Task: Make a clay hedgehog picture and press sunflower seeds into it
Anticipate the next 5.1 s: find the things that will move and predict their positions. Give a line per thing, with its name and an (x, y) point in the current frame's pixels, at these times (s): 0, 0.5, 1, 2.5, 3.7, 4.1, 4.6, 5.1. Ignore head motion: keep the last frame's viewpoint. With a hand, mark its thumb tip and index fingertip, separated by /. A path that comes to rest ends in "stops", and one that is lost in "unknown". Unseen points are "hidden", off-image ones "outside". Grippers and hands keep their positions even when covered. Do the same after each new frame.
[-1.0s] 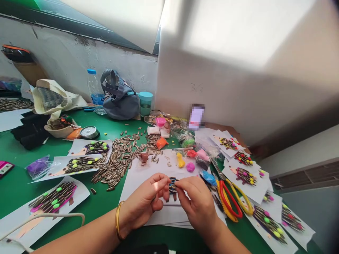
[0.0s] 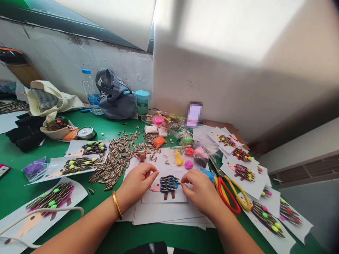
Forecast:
left hand: (157, 172)/(157, 176) (158, 174)/(157, 177) (159, 174)/(158, 178) (163, 200)/(169, 170) (157, 202)/(167, 171) (158, 203)/(167, 172) (158, 201)/(168, 171) (162, 181)/(159, 184)
right hand: (185, 183)/(183, 185) (182, 184)/(179, 187) (180, 183)/(178, 187) (187, 185)/(183, 189) (181, 186)/(177, 188) (185, 188)/(184, 185) (185, 179)/(185, 181) (186, 172)/(188, 178)

